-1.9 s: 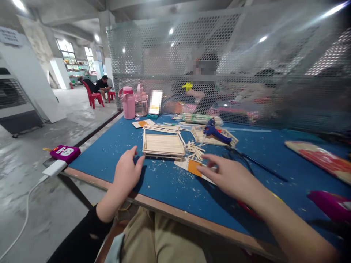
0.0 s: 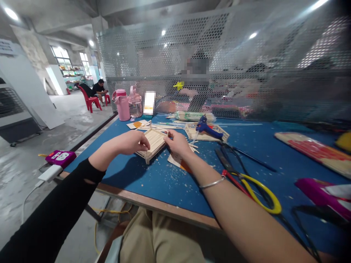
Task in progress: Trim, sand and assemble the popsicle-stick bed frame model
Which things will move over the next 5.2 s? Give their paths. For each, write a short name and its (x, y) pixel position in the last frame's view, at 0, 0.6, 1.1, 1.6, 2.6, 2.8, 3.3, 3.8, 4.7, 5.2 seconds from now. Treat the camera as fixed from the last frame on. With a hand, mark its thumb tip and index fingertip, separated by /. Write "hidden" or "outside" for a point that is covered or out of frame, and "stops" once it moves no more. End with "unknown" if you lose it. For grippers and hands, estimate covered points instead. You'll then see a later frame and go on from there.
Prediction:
popsicle-stick bed frame: (154, 141) (149, 142) (148, 139) (150, 142) (142, 143) (140, 143) (144, 142) (145, 142) (141, 145) (132, 141)
left hand: (146, 149)/(150, 152) (143, 159)/(140, 155) (139, 148)/(133, 136) (147, 149)/(146, 149) (140, 150)/(137, 147) (138, 146)/(121, 137) (145, 152)/(127, 145) (160, 160)/(162, 154) (158, 162)/(159, 152) (153, 157)/(152, 150)
right hand: (165, 137)/(163, 133) (165, 138)/(163, 134) (163, 136)/(162, 130) (170, 136)/(167, 132) (157, 154)/(152, 144) (154, 153)/(151, 145) (156, 149)/(156, 146) (157, 150)/(156, 152) (204, 163)/(204, 167) (233, 175)/(234, 167)

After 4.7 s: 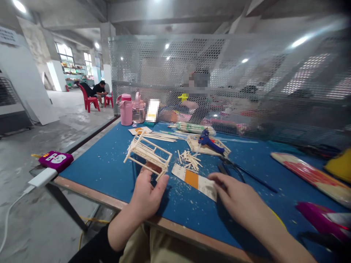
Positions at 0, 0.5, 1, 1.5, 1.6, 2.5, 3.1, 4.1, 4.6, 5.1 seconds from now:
popsicle-stick bed frame: (148, 155) (139, 150) (139, 154) stops
red and yellow handled scissors: (226, 171) (237, 193) (221, 185) (199, 174) (199, 175) (192, 180) (186, 172) (176, 168) (176, 168) (179, 169)
left hand: (165, 175)/(165, 164) (160, 170)/(158, 161) (158, 173)/(158, 163) (157, 174)/(157, 164) (157, 173)/(157, 163) (157, 171)/(157, 161) (157, 170)/(156, 159) (160, 173)/(154, 159) (160, 172)/(156, 160) (163, 174)/(158, 161)
right hand: (209, 180)/(208, 183) (235, 193)/(236, 184) unknown

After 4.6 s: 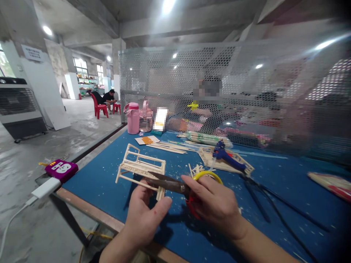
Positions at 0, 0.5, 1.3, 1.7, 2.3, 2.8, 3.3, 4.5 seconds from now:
popsicle-stick bed frame: (141, 169) (144, 170) (176, 169) (190, 176) (166, 167) (163, 165) (162, 166) (172, 169)
red and yellow handled scissors: (188, 189) (192, 191) (225, 172) (234, 173) (221, 182) (208, 190) (208, 191) (227, 172)
left hand: (169, 194)/(164, 178) (173, 196)/(167, 179) (210, 208)/(208, 195) (162, 162)/(172, 172) (151, 170)/(155, 165) (148, 171)/(152, 168) (148, 172)/(151, 168) (192, 189)/(198, 187)
right hand: (194, 186)/(180, 176) (198, 190)/(183, 177) (202, 173)/(207, 163) (206, 183)/(213, 168) (213, 183)/(210, 172) (215, 194)/(199, 177) (212, 192)/(197, 177) (205, 174)/(209, 160)

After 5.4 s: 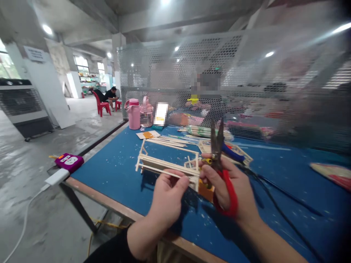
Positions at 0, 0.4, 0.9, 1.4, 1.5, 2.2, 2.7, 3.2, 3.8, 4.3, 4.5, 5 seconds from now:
popsicle-stick bed frame: (167, 165) (179, 162) (172, 161) (172, 161) (170, 160) (168, 162) (175, 156) (177, 161) (177, 165) stops
red and yellow handled scissors: (216, 164) (229, 155) (219, 153) (220, 155) (216, 156) (209, 161) (222, 159) (222, 157) (223, 159) (221, 159) stops
left hand: (191, 174)/(183, 176) (166, 166)/(163, 162) (159, 164)/(161, 166) (155, 161)/(162, 165) (159, 165)/(166, 168) (177, 179)/(177, 180) (171, 169)/(171, 176) (166, 168)/(162, 162) (127, 153)/(129, 154) (163, 172)/(159, 182) (134, 155)/(136, 159) (153, 164)/(152, 166)
right hand: (197, 163)/(198, 155) (204, 158)/(210, 152) (200, 162)/(202, 149) (200, 161)/(205, 150) (198, 160)/(204, 151) (192, 164)/(197, 154) (200, 161)/(206, 151) stops

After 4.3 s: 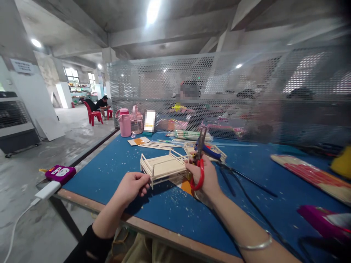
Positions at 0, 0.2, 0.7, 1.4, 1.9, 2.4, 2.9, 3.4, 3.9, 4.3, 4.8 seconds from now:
popsicle-stick bed frame: (165, 167) (166, 168) (165, 167) (164, 169) (165, 171) (168, 171) (165, 167) (157, 153) (165, 151) stops
red and yellow handled scissors: (198, 159) (199, 158) (195, 157) (192, 157) (194, 156) (198, 156) (200, 151) (220, 186) (225, 183) stops
white and orange sandpaper strip: (187, 187) (187, 187) (187, 187) (187, 187) (187, 187) (187, 187) (187, 187) (187, 187) (185, 178) (194, 153) (179, 141)
left hand: (152, 174)/(149, 184) (126, 161)/(127, 165) (143, 169)/(143, 171) (143, 164)/(141, 170) (139, 170)/(140, 175) (145, 178)/(149, 167) (151, 177)/(150, 170) (152, 157)/(149, 151) (152, 147)/(157, 146) (164, 162)/(161, 142) (165, 164)/(170, 152)
right hand: (184, 162)/(190, 153) (184, 161)/(191, 153) (184, 162)/(190, 153) (182, 161)/(187, 153) (183, 161)/(188, 152) (187, 158)/(193, 152) (189, 156)/(194, 152) (217, 185)/(215, 177) (187, 184)/(186, 177) (192, 161)/(198, 157) (181, 149)/(183, 147)

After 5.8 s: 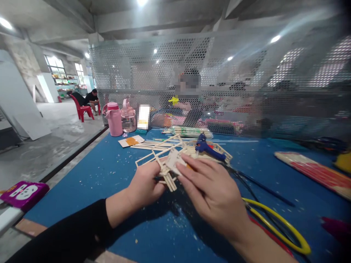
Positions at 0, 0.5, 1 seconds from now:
white and orange sandpaper strip: (177, 161) (177, 161) (188, 151)
left hand: (166, 179)/(174, 175) (166, 177)/(175, 168) (164, 174)/(174, 160)
right hand: (179, 183)/(168, 172) (181, 175)/(173, 164) (189, 169)/(184, 156)

